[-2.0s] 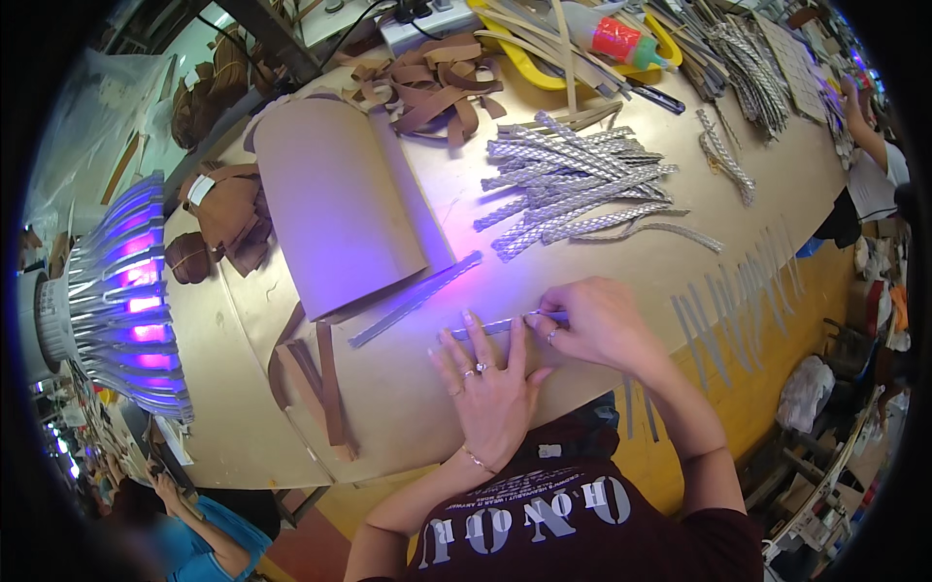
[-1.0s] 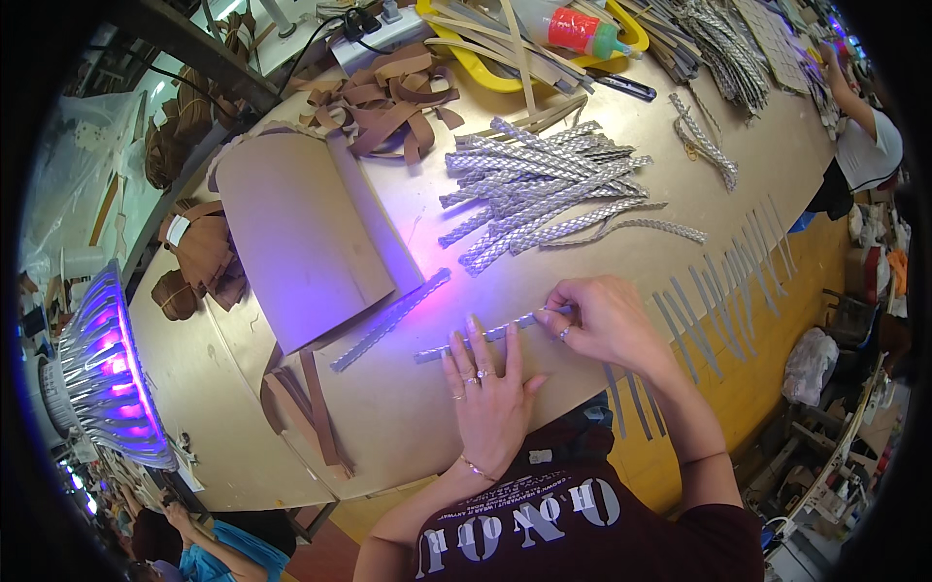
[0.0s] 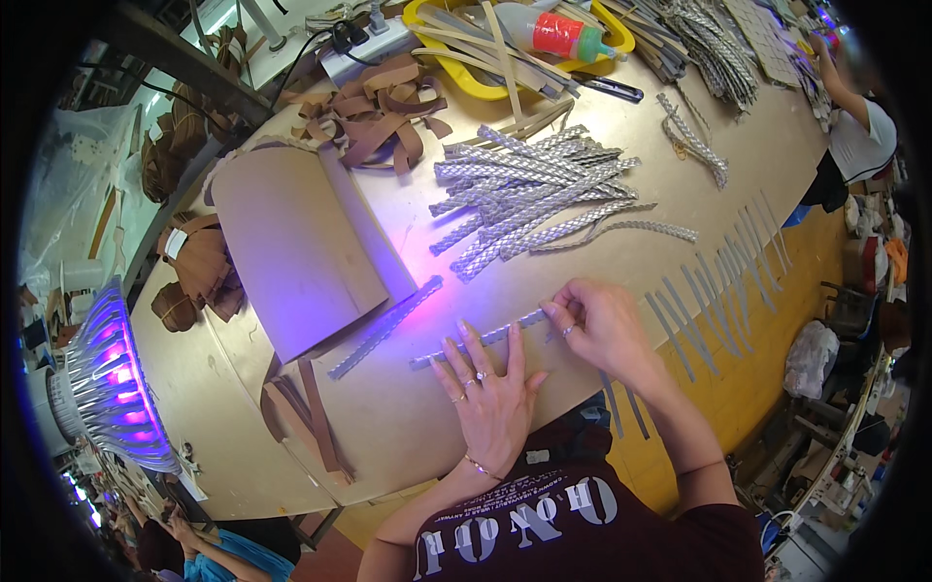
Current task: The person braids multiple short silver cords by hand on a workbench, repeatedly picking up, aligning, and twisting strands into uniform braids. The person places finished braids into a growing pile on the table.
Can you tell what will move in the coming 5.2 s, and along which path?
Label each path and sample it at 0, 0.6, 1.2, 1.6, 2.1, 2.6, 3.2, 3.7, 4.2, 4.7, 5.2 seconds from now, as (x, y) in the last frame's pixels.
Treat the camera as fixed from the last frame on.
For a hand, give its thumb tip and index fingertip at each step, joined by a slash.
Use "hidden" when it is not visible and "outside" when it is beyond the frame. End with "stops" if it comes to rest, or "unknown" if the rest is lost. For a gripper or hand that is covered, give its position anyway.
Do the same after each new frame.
silver braided cord with grey backing: (489, 336) (488, 337) (488, 336) (491, 334) (373, 339) stops
silver braided cord: (578, 221) (578, 221) (578, 221) (578, 221) (571, 222) (501, 317) (522, 315) (520, 323) (523, 324) stops
thin grey strip: (652, 409) (652, 409) (652, 409) (652, 409) (652, 409) (652, 409) (652, 409) (647, 379) (508, 409) (486, 376) (481, 369)
left hand: (539, 374)/(510, 323) (539, 374)/(510, 326) (538, 370)/(509, 324) (511, 385)/(476, 337) (419, 391)/(372, 361) (507, 392)/(482, 352) (535, 379)/(506, 323) (531, 389)/(506, 335) (495, 390)/(491, 380) (466, 382)/(451, 359) (477, 381)/(462, 356)
right hand: (552, 307)/(564, 311) (553, 307)/(576, 296) (579, 332)/(550, 307) (602, 319)/(573, 294) (549, 242)/(551, 230) (522, 333)/(506, 316) (668, 335)/(673, 331) (638, 366)/(650, 371) (538, 401)/(548, 383) (499, 357)/(506, 351) (484, 346)/(494, 340)

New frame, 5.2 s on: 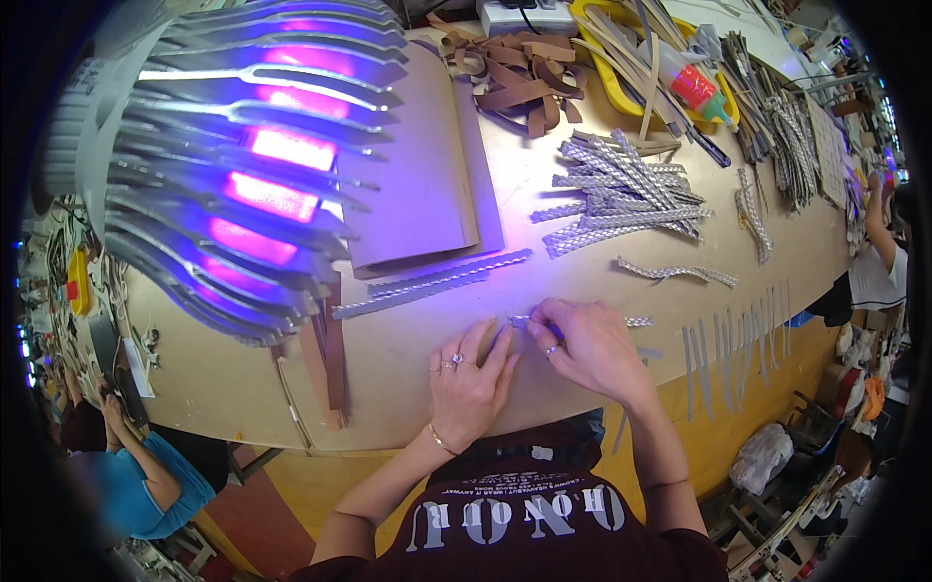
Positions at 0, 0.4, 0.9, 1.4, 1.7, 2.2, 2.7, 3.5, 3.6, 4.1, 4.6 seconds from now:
silver braided cord: (571, 320) (572, 319) (561, 320) (544, 319) (541, 320) (554, 316) (553, 322) (565, 323) stops
thin grey strip: (568, 338) (570, 335) (568, 329) (572, 322) (575, 322) (594, 320) (602, 316) (623, 315) stops
left hand: (508, 358)/(508, 328) (508, 360)/(508, 329) (508, 359)/(512, 322) (504, 359)/(509, 321) (503, 357)/(506, 320) (547, 375)/(526, 318) (552, 377)/(529, 319) (568, 374)/(554, 317) stops
right hand: (538, 325)/(545, 323) (538, 322)/(543, 322) (539, 325)/(549, 325) (554, 325)/(563, 324) (551, 323)/(559, 322) (570, 322)/(582, 329) (584, 323)/(593, 329) (608, 328)/(610, 335) stops

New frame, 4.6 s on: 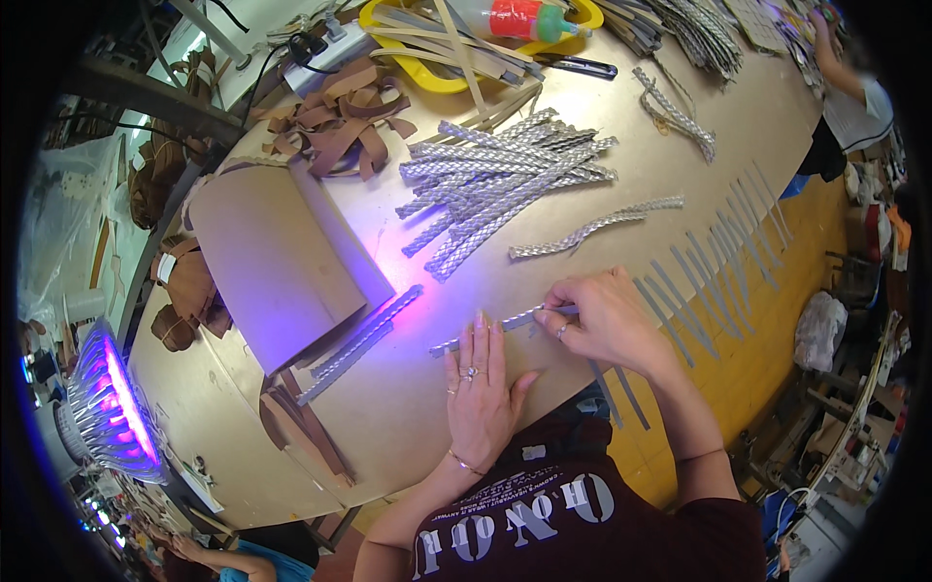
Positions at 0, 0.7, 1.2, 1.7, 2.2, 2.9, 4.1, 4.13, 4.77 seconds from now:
silver braided cord: (511, 320) (509, 323) (509, 322) (510, 322) (510, 322) (507, 322) (510, 322) (510, 322) (406, 338)
thin grey strip: (511, 324) (509, 327) (508, 325) (510, 325) (510, 325) (507, 325) (510, 325) (510, 325) (406, 338)
left hand: (534, 375)/(490, 324) (553, 365)/(524, 316) (551, 364)/(522, 316) (552, 362)/(522, 315) (553, 362)/(522, 315) (575, 363)/(536, 310) (536, 374)/(501, 324) (525, 375)/(489, 327) (371, 372)/(360, 358)
right hand: (546, 318)/(555, 315) (549, 308)/(561, 301) (566, 302)/(576, 303) (568, 309)/(575, 309) (567, 304)/(575, 305) (579, 307)/(588, 307) (576, 333)/(584, 295) (575, 332)/(584, 294) (527, 242)/(520, 218)

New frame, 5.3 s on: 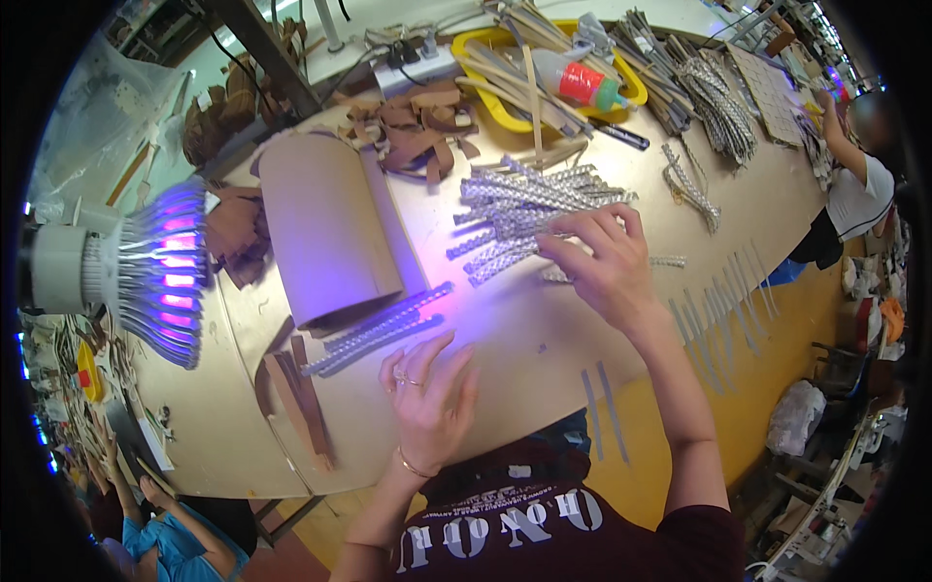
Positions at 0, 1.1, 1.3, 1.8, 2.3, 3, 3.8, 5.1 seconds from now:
silver braided cord: (545, 242) (533, 323) (523, 321) (523, 321) (523, 328) (508, 336) (500, 334) (508, 336)
thin grey strip: (613, 412) (617, 398) (634, 382) (519, 338) hidden hidden (557, 361) (497, 347)
left hand: (465, 377)/(462, 350) (478, 350)/(474, 342) (471, 347)/(464, 331) (492, 354)/(496, 349) (522, 382)/(498, 328) (507, 388)/(489, 339) (466, 389)/(434, 343) (484, 392)/(451, 356)
right hand: (558, 263)/(545, 245) (616, 401)/(626, 402) (626, 393)/(637, 392) (532, 364)/(551, 339) (534, 345)/(540, 337) (523, 334)/(529, 336) (524, 327)/(531, 330) (478, 346)/(479, 343)

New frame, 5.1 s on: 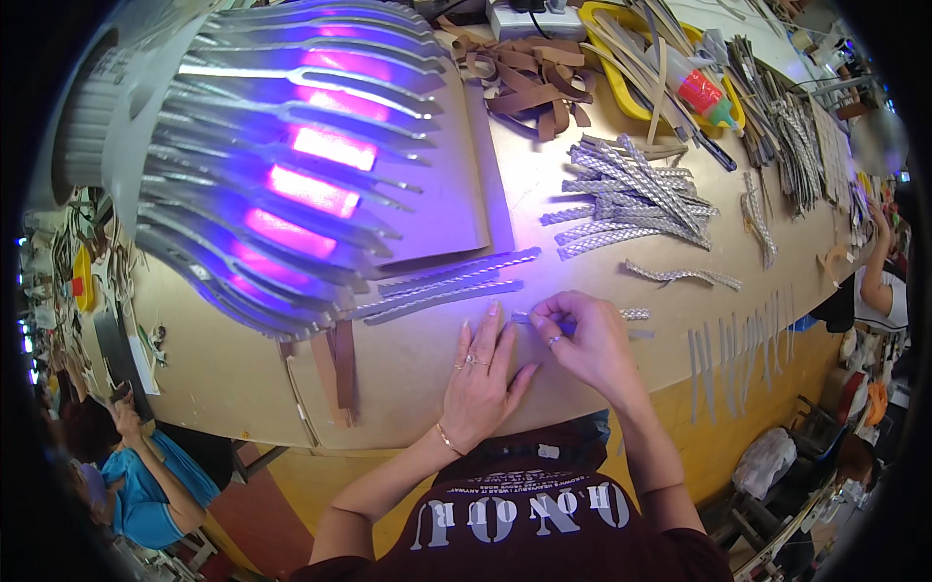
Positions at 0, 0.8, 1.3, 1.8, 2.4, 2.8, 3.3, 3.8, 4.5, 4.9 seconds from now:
silver braided cord: (571, 316) (572, 315) (567, 316) (553, 319) (547, 319) (572, 316) stops
thin grey strip: (571, 327) (569, 328) (563, 329) (550, 324) (545, 324) (572, 322) stops
left hand: (531, 368)/(508, 324) (529, 366)/(512, 316) (526, 368)/(510, 316) (526, 364)/(506, 318) (528, 369)/(513, 317) (565, 378)/(541, 316) (562, 376)/(538, 313) (558, 376)/(540, 338) unknown
right hand: (541, 320)/(541, 316) (540, 320)/(541, 315) (538, 322)/(541, 319) (567, 322)/(580, 323) (566, 322)/(576, 325) (598, 321)/(611, 325) (612, 312)/(623, 320) (606, 327)/(615, 330) (611, 315)/(622, 317) (608, 314)/(619, 315)

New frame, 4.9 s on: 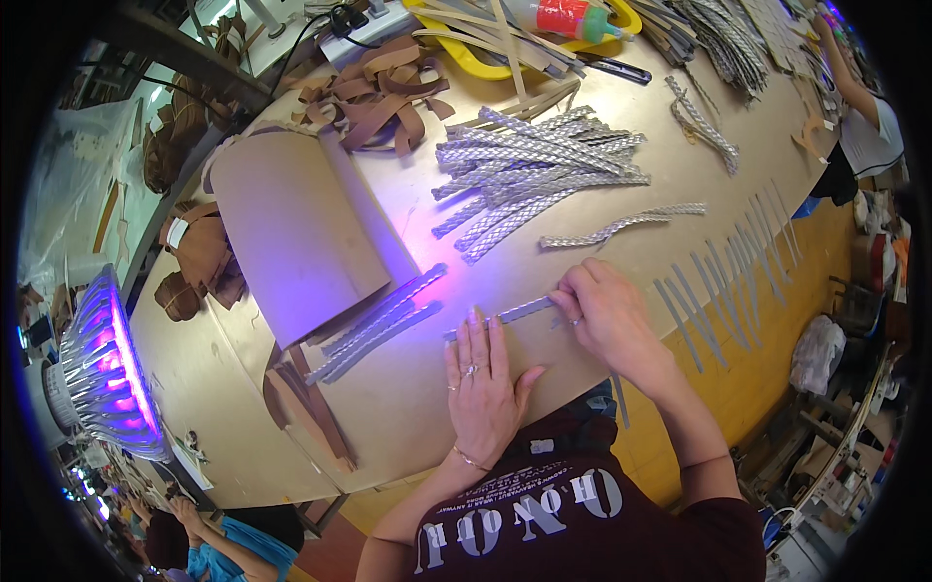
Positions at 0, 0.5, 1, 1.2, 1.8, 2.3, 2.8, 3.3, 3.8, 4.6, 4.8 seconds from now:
silver braided cord: (521, 310) (522, 309) (518, 312) (518, 312) (518, 311) (517, 311) (519, 311) (519, 310) (521, 313) (385, 332) (385, 332)
thin grey strip: (521, 313) (522, 312) (518, 314) (518, 314) (518, 313) (517, 313) (519, 312) (520, 311) (521, 314) (385, 332) (385, 332)
left hand: (539, 368)/(489, 316) (566, 364)/(516, 306) (573, 363)/(520, 306) (575, 362)/(522, 304) (583, 355)/(550, 295) (584, 353)/(553, 297) (584, 352)/(556, 296) (569, 357)/(527, 302) (497, 377)/(462, 342) (532, 401)/(539, 386) (540, 390)/(548, 374)
right hand: (554, 296)/(569, 291) (553, 299)/(565, 294) (565, 310)/(581, 308) (570, 295)/(586, 296) (574, 291)/(591, 293) (582, 287)/(597, 292) (598, 279)/(610, 273) (611, 318)/(588, 283) (579, 311)/(573, 284) (484, 294)/(483, 277) (606, 315)/(623, 307)

